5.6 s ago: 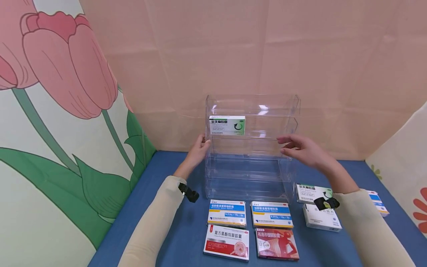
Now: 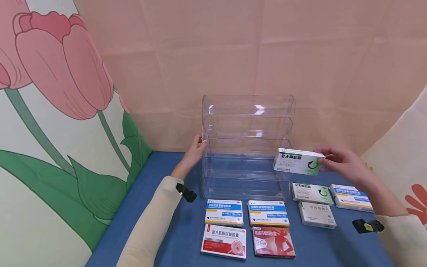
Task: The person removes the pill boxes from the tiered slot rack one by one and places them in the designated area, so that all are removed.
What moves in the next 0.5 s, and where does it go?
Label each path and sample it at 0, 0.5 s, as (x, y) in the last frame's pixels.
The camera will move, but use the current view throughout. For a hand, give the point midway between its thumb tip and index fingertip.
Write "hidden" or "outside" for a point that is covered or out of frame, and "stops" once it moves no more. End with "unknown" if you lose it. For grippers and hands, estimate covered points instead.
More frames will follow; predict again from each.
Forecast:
white and green pill box: (298, 162) (314, 173)
right hand: (313, 157) (328, 167)

